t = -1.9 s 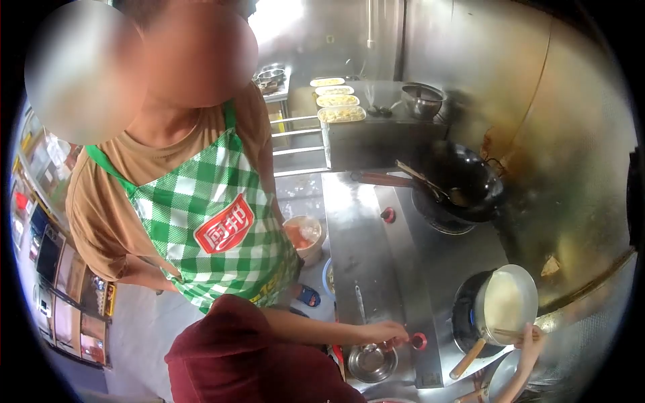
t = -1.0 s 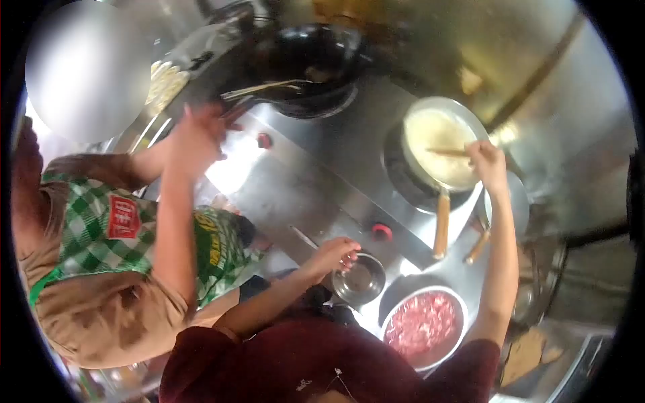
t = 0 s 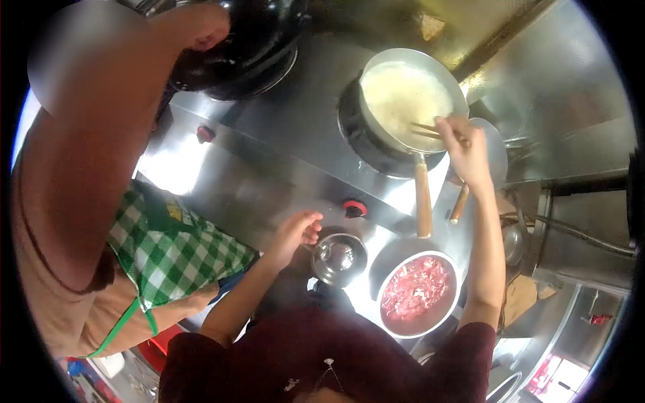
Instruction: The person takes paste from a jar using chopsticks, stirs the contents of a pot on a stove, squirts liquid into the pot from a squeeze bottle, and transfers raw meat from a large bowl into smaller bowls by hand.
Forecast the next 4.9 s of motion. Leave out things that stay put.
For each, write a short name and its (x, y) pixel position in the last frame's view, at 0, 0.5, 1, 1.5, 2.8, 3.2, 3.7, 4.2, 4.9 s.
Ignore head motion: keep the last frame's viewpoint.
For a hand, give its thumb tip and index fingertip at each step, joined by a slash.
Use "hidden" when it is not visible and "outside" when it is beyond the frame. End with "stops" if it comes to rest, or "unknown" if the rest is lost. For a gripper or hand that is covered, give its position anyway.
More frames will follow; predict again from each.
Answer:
wooden chopsticks: (441, 133) (440, 96) (428, 98) (477, 126) (545, 160) (441, 119) (447, 103) (446, 107) (445, 109)
left hand: (314, 217)/(322, 220) (319, 209)/(328, 215) (321, 210)/(328, 214) (327, 204)/(335, 207) (332, 235)/(337, 237) (317, 207)/(322, 210) (298, 193)/(305, 197) (301, 201)/(309, 204) (293, 197)/(300, 200)
right hand: (439, 118)/(443, 124) (442, 98)/(445, 102) (431, 97)/(433, 99) (467, 118)/(465, 116) (563, 180)/(551, 172) (451, 119)/(448, 118) (457, 107)/(451, 108) (450, 113)/(449, 111) (446, 111)/(445, 110)

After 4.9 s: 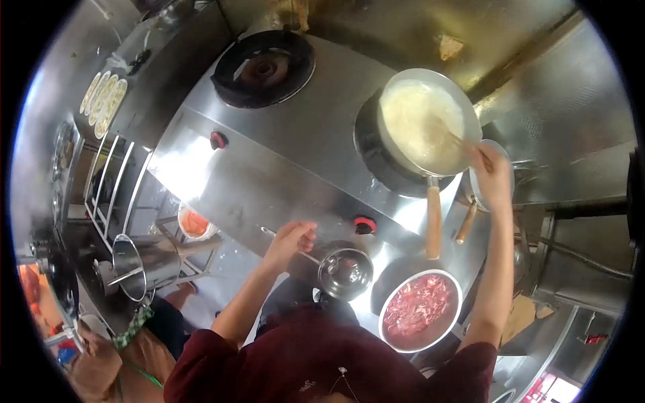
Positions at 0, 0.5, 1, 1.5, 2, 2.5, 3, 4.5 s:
wooden chopsticks: (467, 147) (471, 189) (473, 184) (465, 158) (448, 130) (432, 153) (468, 151) (481, 190)
left hand: (305, 226)/(312, 228) (314, 223)/(318, 225) (337, 238)/(341, 236) (309, 225)/(313, 226) (310, 219)/(315, 218) (304, 212)/(310, 213) (302, 209)/(308, 211) (330, 222)/(335, 227)
right hand: (468, 151)/(466, 148) (505, 201)/(496, 196) (475, 187)/(473, 180) (459, 165)/(458, 164) (459, 146)/(457, 146) (442, 156)/(439, 152) (460, 155)/(458, 151) (517, 216)/(506, 211)

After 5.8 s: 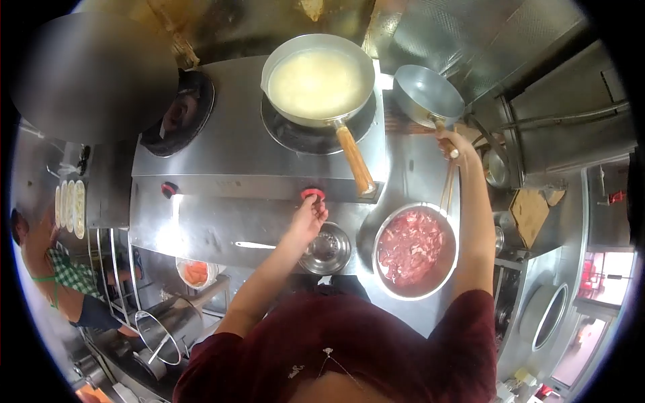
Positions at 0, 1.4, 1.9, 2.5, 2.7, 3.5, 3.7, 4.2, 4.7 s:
wooden chopsticks: (448, 181) (532, 325) (535, 310) (529, 308) (530, 310) (530, 309) (528, 309) (523, 322) (506, 350)
empty metal saucepan with wooden handle: (428, 97) (572, 254) (571, 239) (563, 233) (563, 234) (565, 241) (565, 242) (560, 248) (535, 246)
left hand: (313, 195)/(319, 199) (617, 205)/(619, 196) (608, 227)/(613, 223) (606, 220)/(611, 221) (604, 221)/(611, 223) (607, 222)/(608, 217) (607, 219)/(609, 215) (617, 219)/(626, 214) (445, 282)/(448, 264)
right hand: (438, 134)/(441, 139) (544, 302)/(542, 299) (546, 286)/(546, 284) (539, 285)/(539, 281) (540, 287)/(540, 282) (544, 284)/(543, 280) (544, 284)/(542, 278) (538, 297)/(536, 292) (516, 321)/(514, 311)

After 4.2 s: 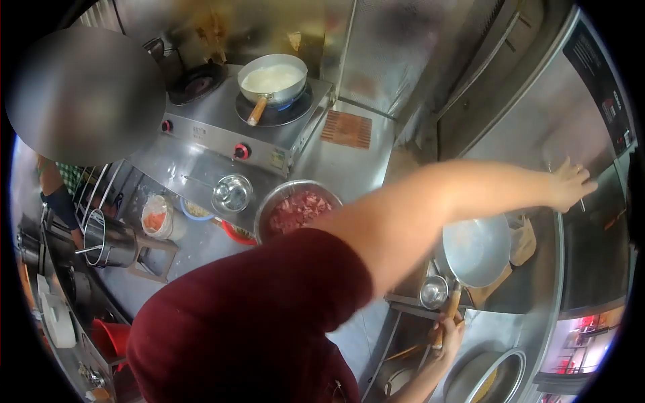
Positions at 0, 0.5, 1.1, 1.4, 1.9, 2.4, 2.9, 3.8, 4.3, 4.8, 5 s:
wooden chopsticks: (415, 349) (344, 343) (273, 137) (279, 134) (290, 131) (347, 179) (379, 139) (255, 75) (274, 66) (254, 70) (269, 68)
empty metal saucepan with wooden handle: (477, 247) (400, 192) (311, 48) (293, 36) (324, 41) (346, 116) (353, 120) stops
left hand: (574, 199)/(588, 186) (242, 142)/(255, 141) (168, 127)/(173, 126) (158, 131)/(163, 130) (164, 128)/(168, 127) (171, 136)/(176, 136) (202, 153)/(209, 156) (191, 138)/(196, 142) (186, 131)/(191, 135) stops
right hand: (443, 317)/(443, 311) (363, 294)/(369, 286) (278, 99)/(284, 98) (263, 82)/(275, 73) (295, 87)/(302, 86) (343, 140)/(346, 145) (362, 137)/(367, 143) (255, 73)/(256, 72) (272, 67)/(274, 68) (255, 66)/(258, 68) (265, 65)/(268, 66)

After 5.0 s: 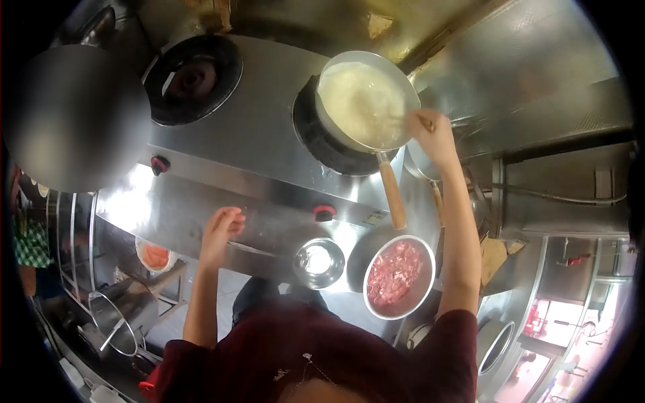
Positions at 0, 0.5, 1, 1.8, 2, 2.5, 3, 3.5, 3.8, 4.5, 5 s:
wooden chopsticks: (411, 121) (388, 101) (438, 121) (489, 305) (458, 378) (450, 370) (471, 374) (389, 393) (344, 393) (303, 362) (298, 331)
white squeeze bottle: hidden hidden hidden outside outside outside outside outside (475, 393) (526, 260) (479, 153)
left hand: (232, 211)/(239, 212) (243, 214)/(249, 215) (250, 214)/(256, 216) (426, 321)/(425, 316) (447, 370)/(446, 365) (451, 371)/(447, 373) (471, 376)/(467, 375) (397, 391)/(398, 386) (353, 392)/(356, 386) (314, 363)/(318, 357) (308, 327)/(305, 324)
right hand: (404, 113)/(402, 110) (396, 104)/(393, 102) (460, 134)/(453, 129) (487, 321)/(485, 317) (451, 389)/(450, 386) outside outside (460, 401)/outside (473, 395)/(482, 392) (516, 266)/(537, 257) (467, 157)/(475, 134)

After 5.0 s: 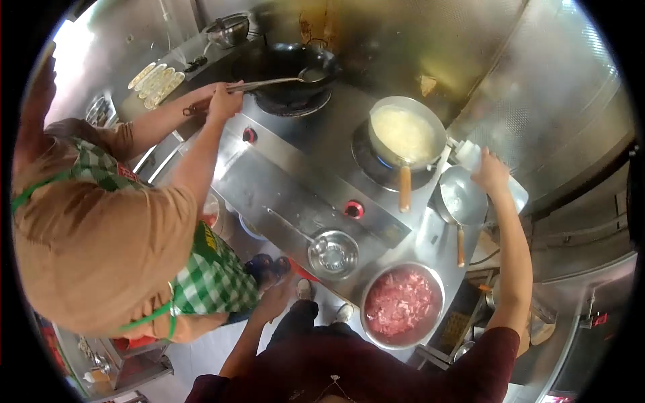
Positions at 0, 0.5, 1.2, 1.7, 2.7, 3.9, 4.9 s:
wooden chopsticks: (283, 285) (298, 241) (291, 228) (279, 232) (285, 247) (313, 250) (301, 236)
white squeeze bottle: (491, 173) (493, 139) (502, 148) (492, 187) (494, 178) (494, 173) (491, 132)
left hand: (293, 289)/(293, 290) (292, 260)/(298, 264) (284, 245)/(287, 249) (274, 250)/(276, 252) (279, 263)/(279, 268) (303, 265)/(302, 269) (295, 248)/(295, 252)
right hand: (478, 174)/(485, 153) (471, 129)/(472, 123) (482, 139)/(480, 123) (489, 171)/(505, 163) (493, 173)/(509, 158) (489, 176)/(504, 153) (464, 125)/(463, 120)

